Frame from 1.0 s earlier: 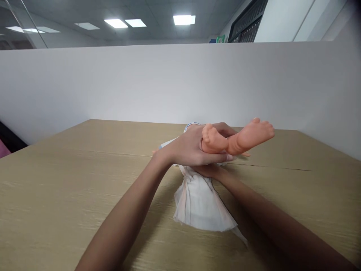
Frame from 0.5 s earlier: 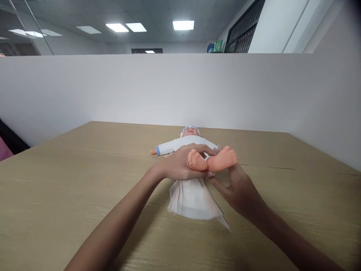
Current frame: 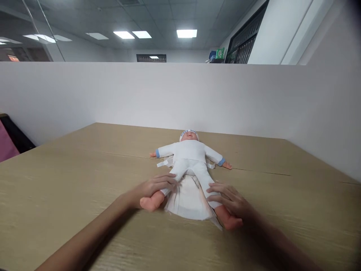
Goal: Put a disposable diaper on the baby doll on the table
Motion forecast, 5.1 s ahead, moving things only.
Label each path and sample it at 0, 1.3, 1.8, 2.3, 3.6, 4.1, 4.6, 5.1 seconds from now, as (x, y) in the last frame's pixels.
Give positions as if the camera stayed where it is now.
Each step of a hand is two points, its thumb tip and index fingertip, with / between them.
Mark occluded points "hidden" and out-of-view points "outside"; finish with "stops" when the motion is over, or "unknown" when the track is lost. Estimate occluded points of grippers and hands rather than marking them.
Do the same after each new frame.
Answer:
baby doll in white outfit: (190, 162) (189, 161) (189, 161) (190, 172) stops
white disposable diaper: (190, 193) (189, 190) (190, 163) (191, 175) (188, 182) (190, 181) (187, 179) (182, 182)
left hand: (167, 210)/(177, 195) (175, 197)/(178, 196) (184, 144)/(180, 151) (184, 156)/(179, 164) (211, 179)/(208, 165) (198, 164)/(198, 156) (163, 172)/(159, 172) unknown
right hand: (219, 202)/(210, 200) (209, 204)/(199, 196) (199, 151)/(198, 154) (202, 162)/(199, 164) (207, 162)/(209, 169) (206, 179)/(202, 167) (205, 179)/(197, 166) (177, 165)/(184, 166)

